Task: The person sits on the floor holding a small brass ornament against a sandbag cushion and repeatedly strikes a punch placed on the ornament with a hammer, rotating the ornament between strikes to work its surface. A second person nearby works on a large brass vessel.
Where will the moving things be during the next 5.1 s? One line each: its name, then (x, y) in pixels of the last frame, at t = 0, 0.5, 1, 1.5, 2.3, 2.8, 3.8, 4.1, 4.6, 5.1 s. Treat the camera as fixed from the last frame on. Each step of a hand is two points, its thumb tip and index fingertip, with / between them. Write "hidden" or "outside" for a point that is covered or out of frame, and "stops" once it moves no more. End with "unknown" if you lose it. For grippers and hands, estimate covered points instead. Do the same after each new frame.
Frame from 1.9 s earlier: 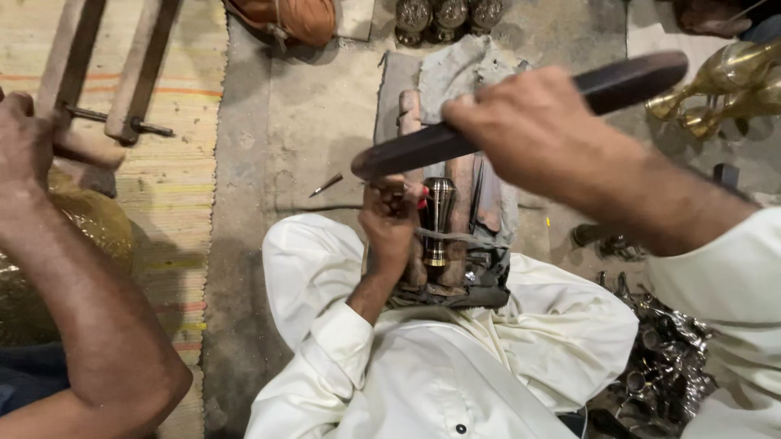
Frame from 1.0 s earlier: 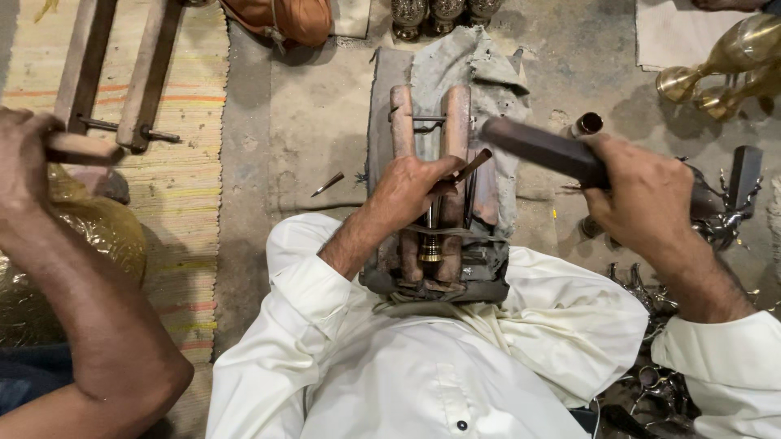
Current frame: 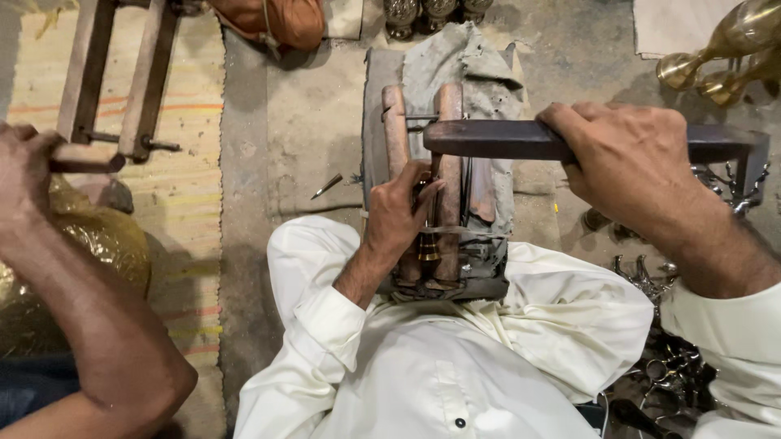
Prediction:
dark wooden striking stick: (592, 141) (553, 169) (419, 216) (475, 204) (530, 177) (534, 182) (529, 164) (517, 179) (475, 64) (536, 132)
thin metal punch: (434, 171) (427, 201) (347, 211) (404, 216) (418, 198) (418, 188) (407, 168) (399, 157) (309, 123) (351, 159)
small dark brass vase: (428, 221) (428, 221) (404, 267) (431, 269) (271, 199) stops
left hand: (442, 183)/(429, 167) (431, 207)/(424, 194) (368, 224)/(357, 215) (420, 221)/(414, 210) (421, 207)/(416, 184) (403, 198)/(413, 176) (386, 179)/(403, 159) (369, 167)/(390, 142) (329, 154)/(319, 129) (346, 175)/(349, 139)
right hand: (570, 146)/(553, 121) (544, 174)/(533, 143) (405, 233)/(418, 211) (458, 224)/(464, 202) (524, 182)/(509, 147) (527, 197)/(512, 158) (524, 192)/(528, 146) (518, 206)/(514, 157) (466, 88)/(463, 19) (521, 160)/(487, 88)

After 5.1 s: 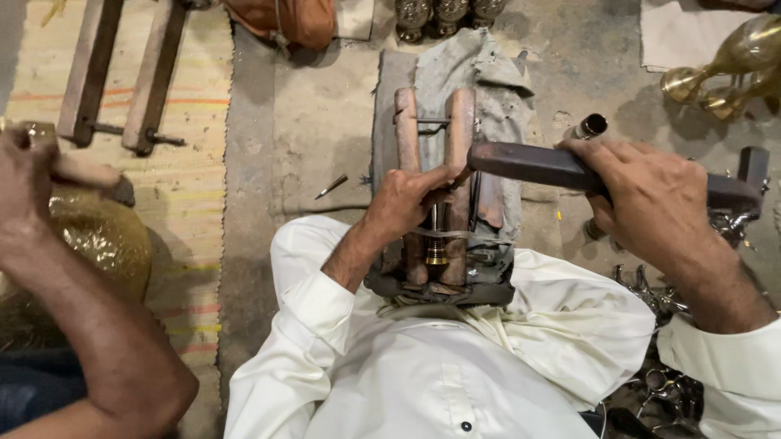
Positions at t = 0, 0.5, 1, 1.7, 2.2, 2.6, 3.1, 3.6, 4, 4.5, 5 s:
dark wooden striking stick: (613, 176) (598, 167) (597, 155) (463, 162) (542, 146) (587, 118) (537, 104) (617, 99) (459, 144) (480, 124) (597, 170)
thin metal punch: (456, 182) (458, 186) (450, 175) (400, 163) (435, 163) (432, 161) (430, 163) (415, 163) (378, 157) (410, 158) (462, 174)
small dark brass vase: (436, 222) (436, 222) (436, 222) (441, 209) (437, 202) (437, 202) (437, 202) (437, 202) (434, 191) (435, 177) (439, 185)
left hand: (449, 193)/(458, 167) (445, 201)/(461, 172) (449, 190)/(451, 167) (419, 184)/(410, 163) (444, 179)/(435, 159) (443, 176)/(430, 159) (446, 173)/(428, 163) (430, 161)/(418, 151) (404, 172)/(391, 161) (435, 169)/(424, 144) (442, 187)/(458, 160)
right hand: (597, 193)/(578, 141) (594, 185)/(598, 144) (598, 176)/(599, 133) (444, 184)/(452, 165) (529, 170)/(535, 131) (562, 118)/(540, 98) (532, 106)/(514, 77) (566, 108)/(550, 88) (440, 168)/(449, 140) (466, 159)/(468, 131) (578, 181)/(578, 139)

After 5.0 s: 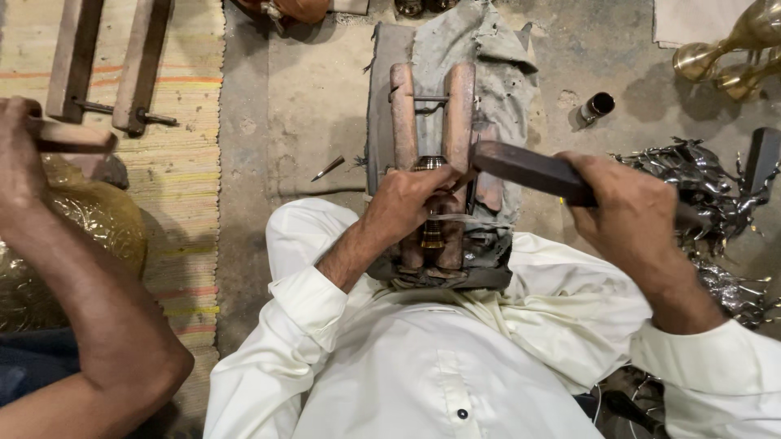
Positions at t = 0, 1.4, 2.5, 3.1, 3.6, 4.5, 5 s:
dark wooden striking stick: (586, 185) (587, 159) (581, 155) (583, 140) (621, 148) (601, 176) (586, 160)
thin metal punch: (459, 184) (460, 164) (422, 168) (427, 177) (455, 171) (482, 170) (417, 167)
left hand: (440, 196)/(456, 172) (435, 187)/(453, 155) (436, 182)/(425, 168) (445, 186)/(433, 168) (452, 182)/(450, 159) (467, 194)/(476, 167) (435, 182)/(425, 163)
right hand: (568, 194)/(569, 155) (587, 178)/(580, 135) (568, 173)/(558, 137) (555, 145)/(542, 118) (604, 166)/(588, 115) (598, 201)/(601, 156) (565, 174)/(555, 138)

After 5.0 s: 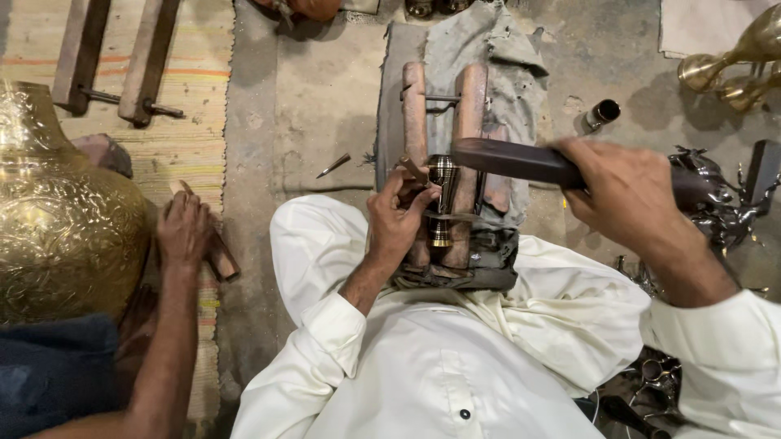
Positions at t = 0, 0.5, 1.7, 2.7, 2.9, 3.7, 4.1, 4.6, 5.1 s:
dark wooden striking stick: (586, 172) (565, 121) (591, 159) (546, 94) (556, 110) (591, 88) (636, 87) (645, 146) (631, 170)
thin metal punch: (416, 173) (426, 172) (443, 180) (409, 173) (397, 181) (425, 168) (438, 158) (442, 154) (471, 187)
left hand: (433, 189)/(424, 170) (435, 193)/(427, 173) (439, 191)/(443, 170) (429, 187)/(418, 183) (422, 188)/(413, 180) (443, 181)/(430, 168) (435, 179)/(436, 145) (447, 170)/(445, 142) (446, 200)/(471, 178)
right hand: (564, 185)/(556, 149) (534, 118)/(507, 102) (582, 161)/(569, 127) (508, 101)/(486, 91) (529, 123)/(506, 108) (556, 98)/(524, 78) (597, 98)/(570, 61) (615, 169)/(600, 128) (591, 189)/(621, 160)

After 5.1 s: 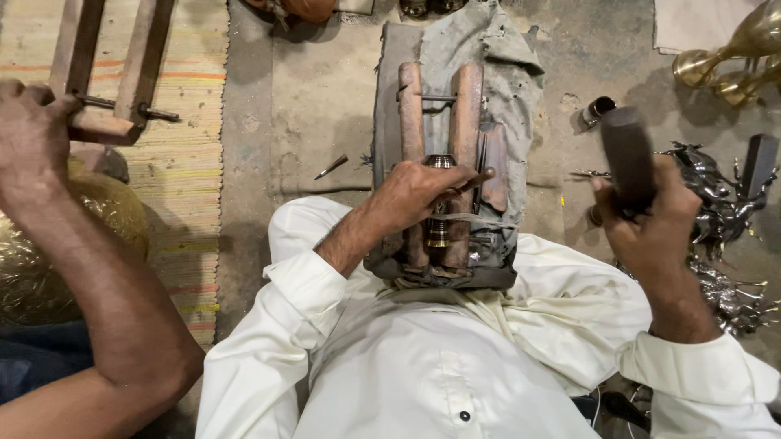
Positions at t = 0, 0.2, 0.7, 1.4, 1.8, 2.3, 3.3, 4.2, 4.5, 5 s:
dark wooden striking stick: (632, 171) (604, 190) (581, 160) (583, 137) (583, 150) (534, 143) (484, 159) (543, 198) (588, 211) (601, 197)
thin metal punch: (471, 183) (477, 185) (456, 177) (450, 168) (418, 162) (422, 183) (394, 202) (479, 156) (492, 162) (490, 170)
left hand: (446, 195)/(472, 174) (452, 193)/(478, 178) (438, 195)/(454, 162) (450, 188)/(446, 159) (441, 179)/(434, 164) (442, 194)/(426, 183) (406, 211)/(396, 193) (473, 176)/(483, 150) (476, 179)/(489, 157) (469, 179)/(482, 165)
right hand: (592, 189)/(622, 161) (602, 210)/(605, 170) (578, 180)/(564, 141) (578, 147)/(571, 110) (565, 160)/(553, 127) (522, 144)/(511, 115) (461, 187)/(457, 164) (525, 210)/(524, 193) (563, 219)/(584, 201) (599, 210)/(600, 168)

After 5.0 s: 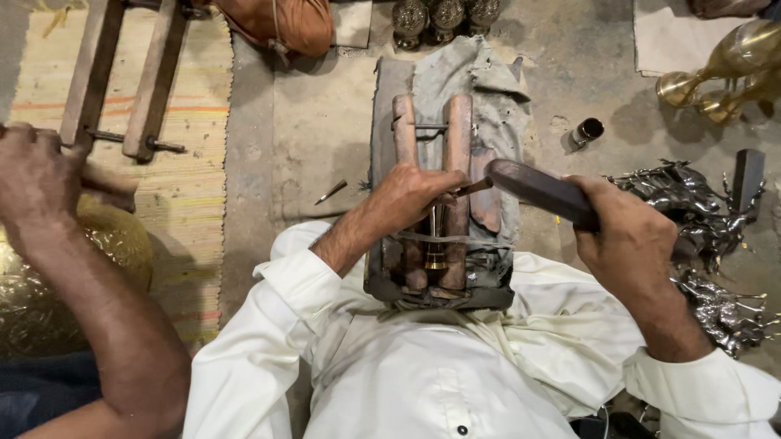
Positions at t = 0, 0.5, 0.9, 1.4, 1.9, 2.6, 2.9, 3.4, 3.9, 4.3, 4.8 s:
dark wooden striking stick: (580, 205) (562, 215) (532, 208) (545, 161) (573, 159) (545, 155) (566, 151) (586, 148) (607, 169) (581, 172) (580, 201)
thin metal punch: (469, 189) (380, 166) (405, 193) (410, 202) (438, 183) (405, 196) (422, 199) (431, 191) (447, 183) (456, 185) (466, 188)
left hand: (449, 200)/(460, 185) (403, 189)/(392, 169) (423, 205)/(410, 190) (430, 204)/(413, 193) (439, 201)/(437, 177) (424, 203)/(410, 196) (435, 207)/(421, 194) (441, 204)/(428, 183) (435, 202)/(438, 180) (444, 205)/(448, 181) (446, 207)/(458, 185)
right hand: (580, 218)/(575, 177) (543, 242)/(552, 210) (519, 236)/(523, 199) (515, 160)/(496, 133) (564, 171)/(555, 132) (522, 161)/(508, 131) (531, 152)/(509, 129) (561, 150)/(546, 129) (585, 185)/(567, 141) (580, 203)/(571, 158) (576, 216)/(574, 178)

